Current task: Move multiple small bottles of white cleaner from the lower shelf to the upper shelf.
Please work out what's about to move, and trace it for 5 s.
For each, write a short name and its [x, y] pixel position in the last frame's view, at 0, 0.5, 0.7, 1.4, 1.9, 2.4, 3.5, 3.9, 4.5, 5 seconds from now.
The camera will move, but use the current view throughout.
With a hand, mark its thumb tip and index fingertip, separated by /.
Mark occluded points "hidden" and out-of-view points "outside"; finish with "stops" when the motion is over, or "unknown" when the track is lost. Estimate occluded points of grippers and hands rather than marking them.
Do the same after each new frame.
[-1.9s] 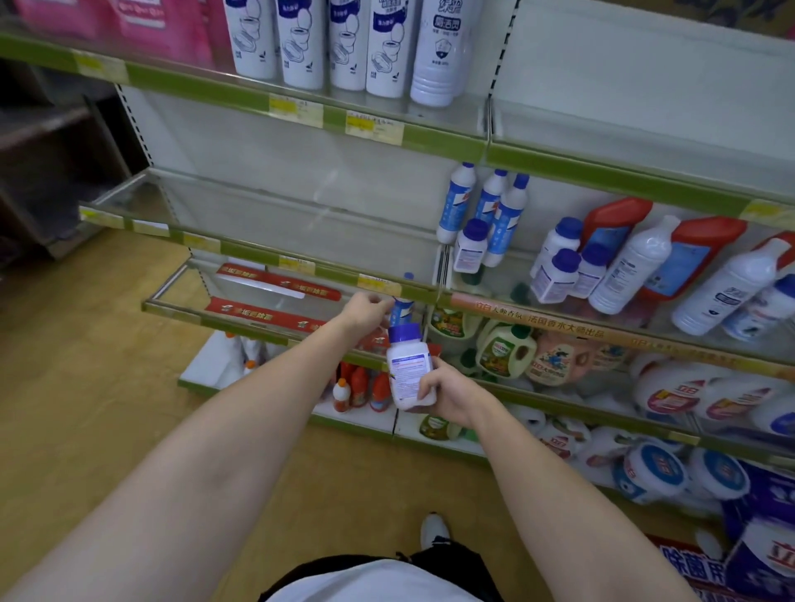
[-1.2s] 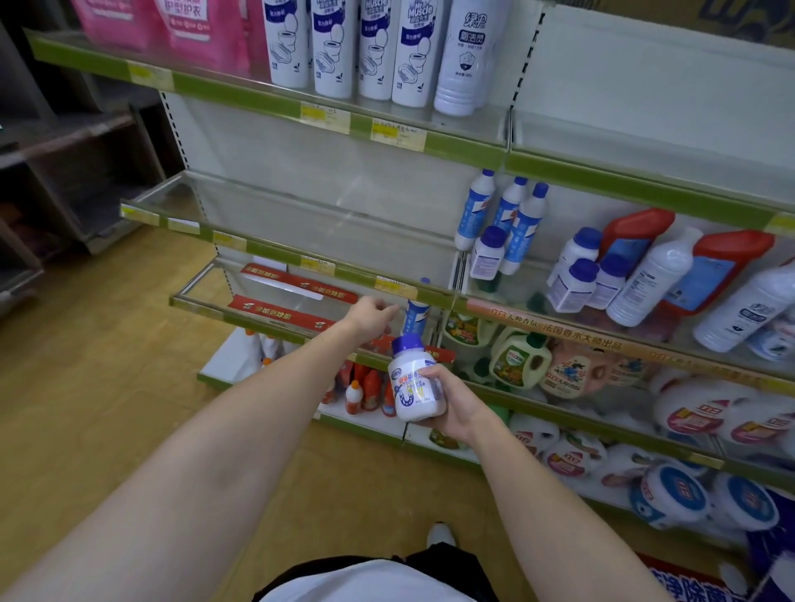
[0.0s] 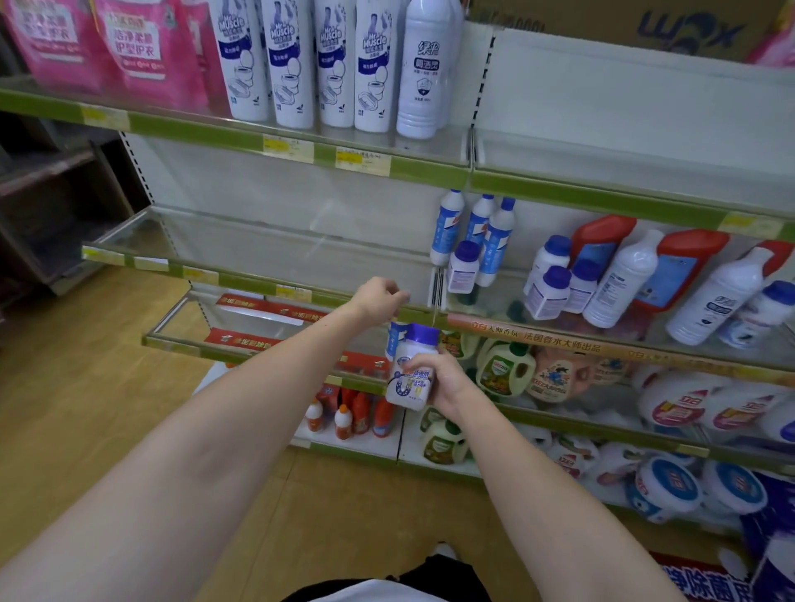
small white bottle with purple cap: [414, 369] [475, 215] [501, 152] [539, 122] [518, 111] stops
left hand: [406, 291]/[401, 304] [457, 152]/[462, 154] [466, 95]/[477, 93] [514, 82]/[517, 85] [501, 99]/[498, 102] [494, 114]/[495, 118] [516, 250]/[514, 254] [591, 275]/[590, 278] [660, 279]/[614, 260] [658, 284]/[623, 265]
right hand: [399, 373]/[403, 348] [477, 221]/[468, 195] [501, 159]/[501, 130] [540, 124]/[551, 103] [530, 120]/[543, 119] [533, 127]/[538, 127] [572, 285]/[575, 281] [635, 299]/[645, 295] [629, 310]/[633, 300] [615, 320]/[623, 306]

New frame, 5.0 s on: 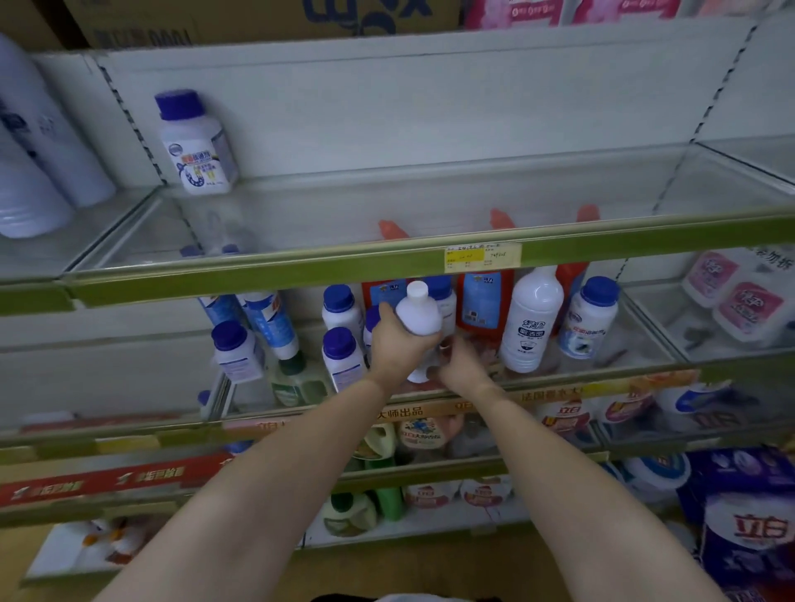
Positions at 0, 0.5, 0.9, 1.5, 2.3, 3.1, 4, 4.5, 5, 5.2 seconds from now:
tall white cleaner bottle: [419, 329] [352, 415] [248, 560] outside outside outside [133, 583] outside outside outside
left hand: [441, 331]/[402, 313] [367, 402]/[330, 386] [251, 506]/[248, 503] [169, 582]/[184, 584] [145, 558]/[157, 571] [136, 557]/[160, 573] [91, 480]/[142, 490] outside outside outside
right hand: [426, 373]/[436, 350] [347, 473]/[375, 405] outside/[247, 577] outside outside outside outside outside/[24, 361] outside outside/[23, 151]

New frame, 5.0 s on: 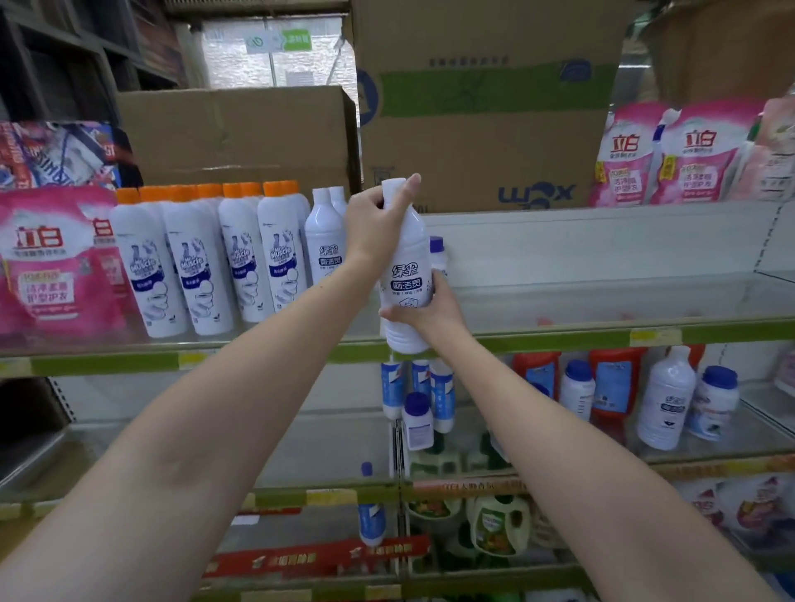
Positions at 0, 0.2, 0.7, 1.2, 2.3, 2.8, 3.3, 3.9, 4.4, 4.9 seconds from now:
tall white cleaner bottle: [405, 269] [402, 252] [388, 253] [378, 249] [382, 257] stops
left hand: [419, 179]/[388, 222] [422, 173]/[408, 174] [411, 228]/[389, 189] [396, 222]/[377, 186] [378, 263]/[376, 255] [442, 357]/[440, 364] [532, 437]/[531, 444] [648, 448]/[648, 452] [661, 443]/[659, 444] [634, 435]/[635, 437]
right hand: [379, 312]/[408, 285] [376, 290]/[407, 269] [370, 283]/[400, 265] [362, 273]/[391, 263] [400, 301]/[409, 295] [484, 394]/[484, 391] [583, 465]/[586, 466] [712, 467]/[716, 464] [706, 448]/[707, 441] [659, 427]/[671, 405]

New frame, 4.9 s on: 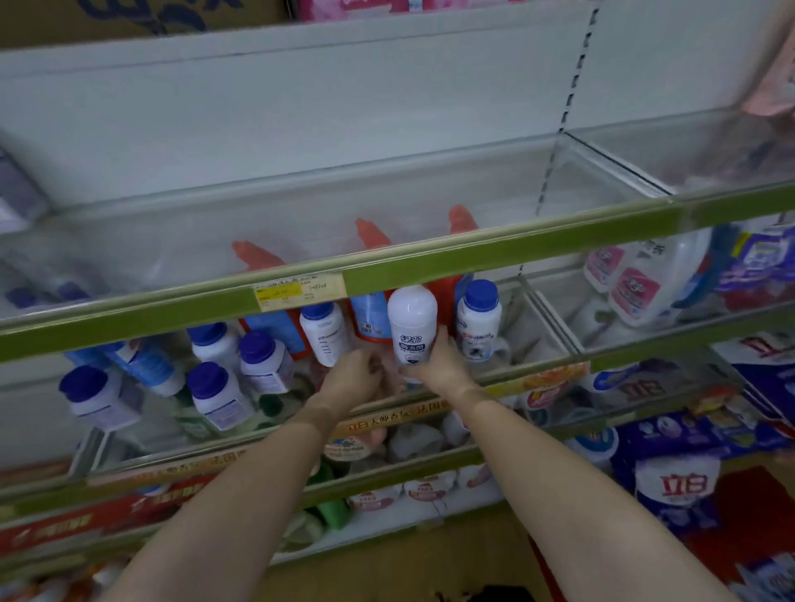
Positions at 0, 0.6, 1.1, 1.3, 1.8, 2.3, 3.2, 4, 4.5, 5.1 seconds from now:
tall white cleaner bottle: [412, 328] [404, 334] [358, 361] [323, 405] [234, 556] outside outside [153, 577] outside outside
left hand: [378, 374]/[384, 375] [358, 392]/[355, 387] [294, 418]/[296, 408] [257, 437]/[257, 431] [193, 514]/[205, 471] [193, 536]/[198, 485] [180, 501]/[199, 503] [128, 479]/[146, 469] outside outside
right hand: [395, 370]/[429, 331] [391, 376]/[412, 339] [351, 400]/[381, 367] [309, 451]/[349, 407] outside/[257, 572] outside outside outside/[171, 585] outside/[0, 569] outside

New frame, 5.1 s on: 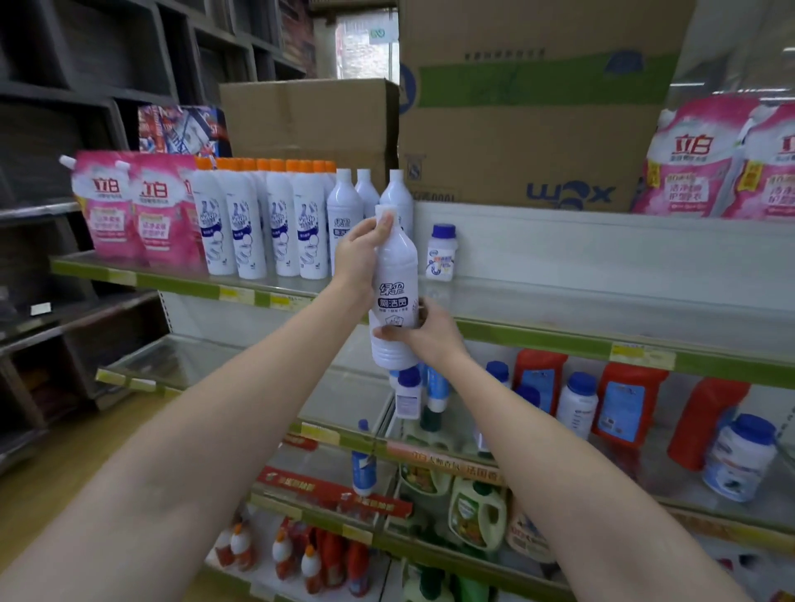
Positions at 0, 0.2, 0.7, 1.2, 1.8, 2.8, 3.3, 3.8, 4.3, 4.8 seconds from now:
tall white cleaner bottle: [394, 292] [399, 247] [397, 240] [385, 237] stops
left hand: [394, 218]/[398, 224] [396, 173]/[396, 179] [402, 176]/[405, 172] [393, 181]/[390, 169] [383, 179]/[379, 167] [355, 230]/[360, 221] [338, 294]/[333, 299] [343, 369]/[339, 372] [361, 389]/[357, 393] [398, 392]/[400, 372]
right hand: [374, 330]/[399, 311] [378, 287]/[403, 272] [381, 271]/[401, 261] [368, 263]/[399, 262] [363, 258]/[390, 264] [372, 281]/[373, 276] [362, 319]/[359, 315] [372, 389]/[373, 388] [404, 403]/[401, 401] [428, 409]/[427, 409]

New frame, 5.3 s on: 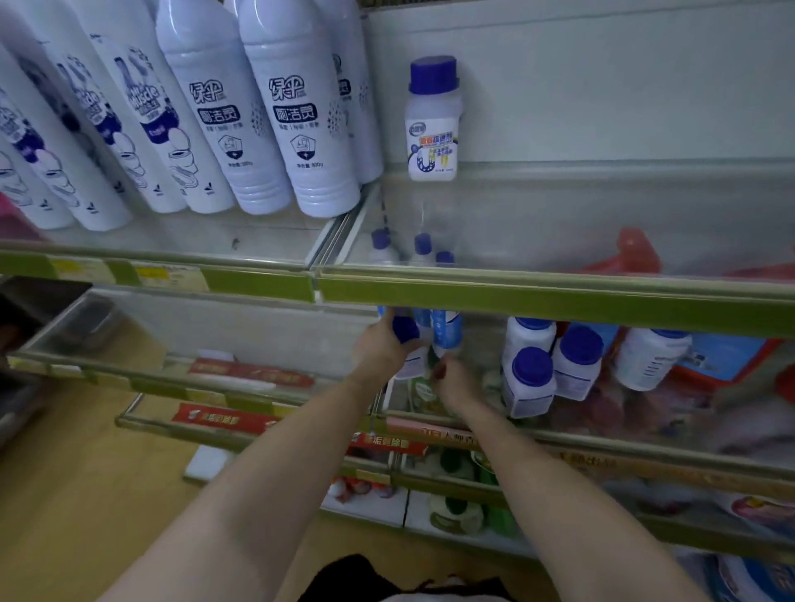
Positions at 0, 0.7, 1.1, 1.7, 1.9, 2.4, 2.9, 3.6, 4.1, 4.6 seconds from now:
small white bottle with purple cap: [407, 348] [330, 395] [314, 432] [292, 464] [286, 468] [276, 465] [283, 471] [276, 466] [274, 459] [267, 396]
left hand: [423, 341]/[400, 316] [314, 359]/[314, 363] [274, 391]/[309, 403] [264, 420]/[279, 446] [260, 426]/[264, 451] [261, 431]/[254, 456] [265, 440]/[273, 461] [256, 448]/[274, 453] [258, 442]/[255, 439] [243, 387]/[246, 369]
right hand: [434, 378]/[434, 378] [375, 389]/[376, 388] [339, 427]/[342, 420] [314, 454]/[314, 452] [302, 456]/[307, 454] [296, 450]/[302, 451] [288, 453]/[298, 455] [290, 469]/[296, 468] [289, 462]/[293, 460] [287, 390]/[287, 387]

